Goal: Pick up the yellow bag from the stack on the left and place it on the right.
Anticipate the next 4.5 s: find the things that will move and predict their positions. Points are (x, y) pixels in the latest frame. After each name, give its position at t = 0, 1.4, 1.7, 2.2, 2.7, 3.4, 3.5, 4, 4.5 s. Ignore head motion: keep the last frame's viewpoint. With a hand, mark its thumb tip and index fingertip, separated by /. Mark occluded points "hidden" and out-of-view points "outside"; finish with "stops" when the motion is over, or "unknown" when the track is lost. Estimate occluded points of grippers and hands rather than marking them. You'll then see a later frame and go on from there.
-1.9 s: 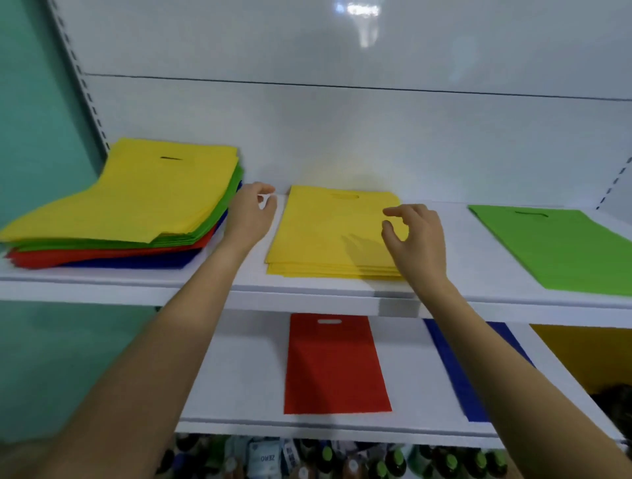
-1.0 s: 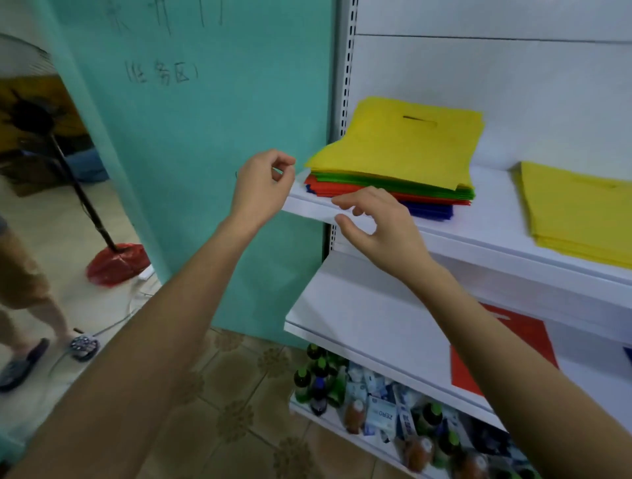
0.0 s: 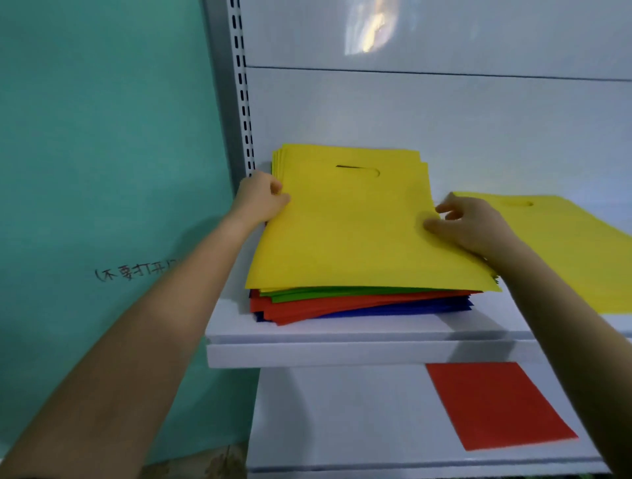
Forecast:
yellow bag with cut-out handle: (355, 219) (401, 269) (486, 339) outside outside (581, 241) (573, 245) (575, 244) (603, 254)
left hand: (285, 195)/(288, 195) (339, 171)/(337, 167) (419, 207)/(426, 193) outside outside/(631, 209) (502, 227)/(486, 204) (496, 234)/(481, 214) (500, 228)/(483, 212) (537, 184)/(531, 171)
right hand: (425, 219)/(431, 209) (542, 254)/(521, 223) outside outside outside outside outside outside (618, 225)/(596, 210)

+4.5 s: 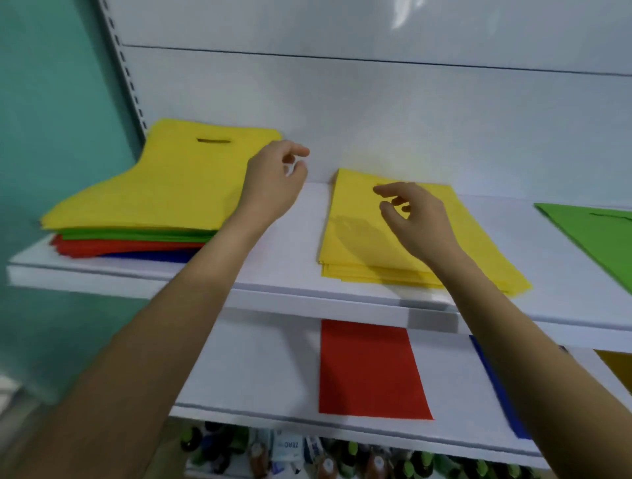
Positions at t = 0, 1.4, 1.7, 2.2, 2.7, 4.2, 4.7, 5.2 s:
yellow bag with cut-out handle: (178, 178) (188, 180) (199, 181) (191, 175) (204, 193) (411, 228) (399, 227) (395, 231)
left hand: (297, 157)/(304, 146) (134, 168)/(111, 169) (144, 173)/(137, 168) (128, 154)/(135, 160) (147, 139)/(165, 129) (344, 196)/(350, 183) (336, 210)/(337, 197) (330, 195)/(337, 182)
right hand: (383, 201)/(372, 187) (214, 190)/(249, 188) (219, 200)/(258, 193) (222, 171)/(243, 170) (245, 213)/(264, 175) (517, 245)/(500, 226) (482, 243)/(474, 232) (425, 235)/(410, 215)

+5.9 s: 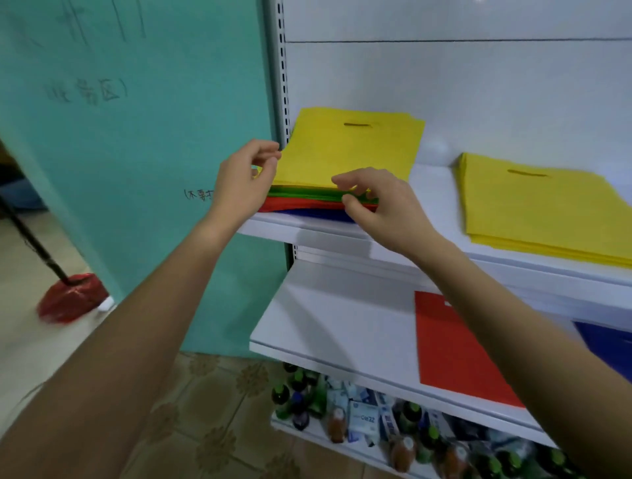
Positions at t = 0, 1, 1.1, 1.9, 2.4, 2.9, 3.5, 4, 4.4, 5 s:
yellow bag with cut-out handle: (348, 150) (348, 150) (363, 170) (367, 169) (379, 191) (503, 318) outside outside (554, 202) (540, 212)
left hand: (272, 157)/(280, 146) (290, 138)/(293, 129) (302, 141)/(300, 137) (300, 130)/(305, 131) (323, 121)/(341, 103) (429, 211)/(462, 185) (613, 304)/outside (562, 185)/(579, 160) (495, 181)/(490, 156) (477, 192)/(472, 182)
right hand: (346, 198)/(332, 182) (383, 149)/(387, 145) (388, 153)/(402, 148) (397, 157)/(395, 153) (401, 203)/(423, 170) (579, 421)/(615, 389) outside outside outside outside

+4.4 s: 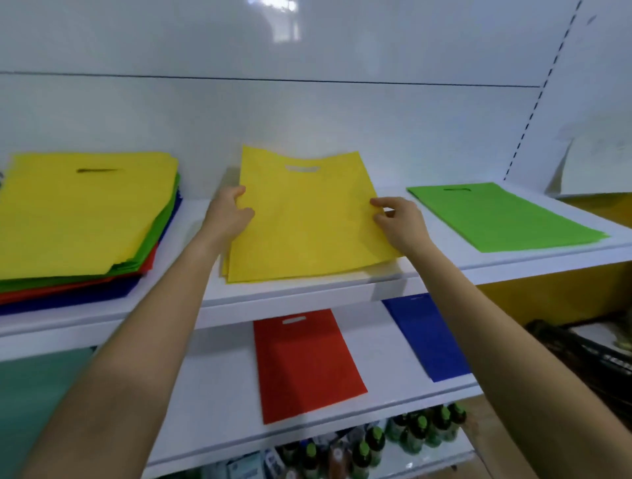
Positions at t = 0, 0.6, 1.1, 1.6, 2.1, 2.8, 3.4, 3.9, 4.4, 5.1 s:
yellow bag with cut-out handle: (308, 217) (305, 227) (298, 229) stops
yellow bag with cut-out handle: (79, 212) (79, 212) (79, 212) (79, 212) (79, 212) (79, 212) (72, 224) (71, 222) (67, 227) (55, 214)
left hand: (248, 211)/(242, 187) (241, 223)/(238, 213) (181, 230)/(183, 219) outside outside outside (15, 206)/(5, 194) (4, 199)/(5, 194) (15, 201)/(21, 199) (8, 192)/(20, 197)
right hand: (379, 214)/(371, 199) (361, 223)/(360, 218) (274, 246)/(264, 239) (33, 412)/(17, 397) outside (96, 206)/(108, 197) (123, 221)/(156, 206) (133, 211)/(152, 193) (124, 212)/(129, 209) (111, 197)/(111, 193)

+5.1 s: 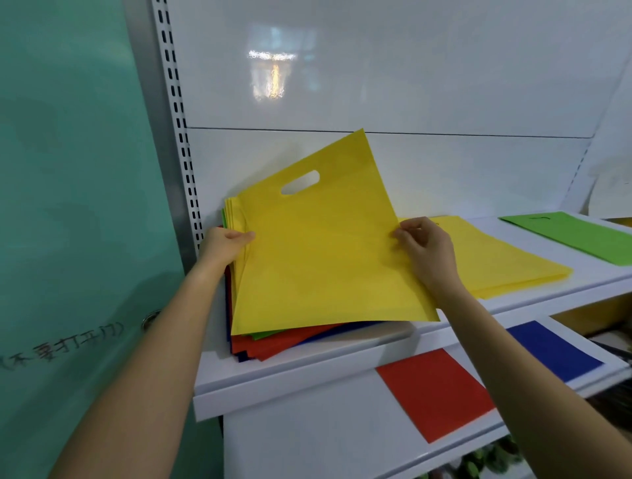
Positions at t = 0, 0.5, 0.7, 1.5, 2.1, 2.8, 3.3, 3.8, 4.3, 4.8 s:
yellow bag with cut-out handle: (321, 247) (328, 245) (347, 252) (621, 301) (492, 244) (470, 254) stops
left hand: (255, 230)/(247, 235) (249, 203)/(250, 207) (264, 192)/(262, 194) (518, 226)/(519, 221) (430, 216)/(423, 203) (427, 239)/(412, 237) (449, 229)/(430, 215) (341, 276)/(318, 252) (261, 249)/(247, 236) (270, 233)/(253, 220)
right hand: (397, 230)/(397, 227) (410, 229)/(410, 226) (431, 240)/(430, 235) outside (556, 238)/(546, 222) (514, 250)/(504, 248) (514, 251)/(500, 237) (434, 310)/(418, 285) (402, 251)/(394, 235) (365, 250)/(368, 235)

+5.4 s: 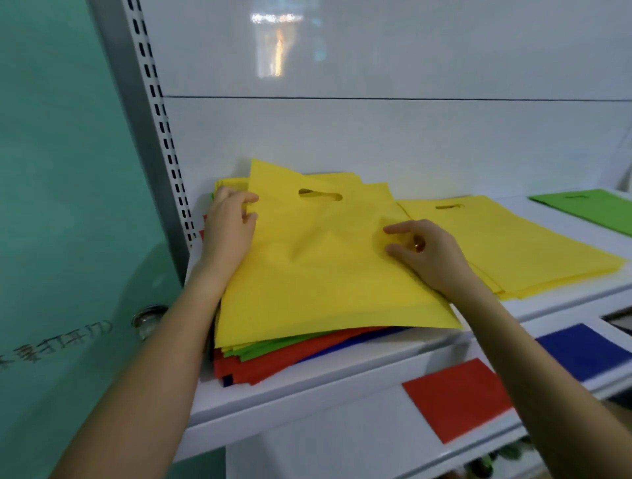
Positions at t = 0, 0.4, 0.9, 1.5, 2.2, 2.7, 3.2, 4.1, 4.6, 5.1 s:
yellow bag with cut-out handle: (324, 257) (337, 270) (477, 325) outside (544, 221) (496, 242) stops
left hand: (252, 212)/(255, 195) (255, 198)/(260, 179) (391, 256)/(405, 201) outside (472, 214)/(467, 183) (442, 238)/(436, 231) (483, 236)/(467, 226) (373, 473)/(339, 401) (270, 287)/(255, 252) (240, 227)/(236, 211)
right hand: (386, 245)/(383, 229) (425, 252)/(417, 226) (578, 363)/(592, 311) outside outside/(623, 203) (571, 246)/(553, 230) (574, 236)/(558, 223) (533, 425)/(503, 373) (446, 264)/(431, 230) (380, 214)/(375, 201)

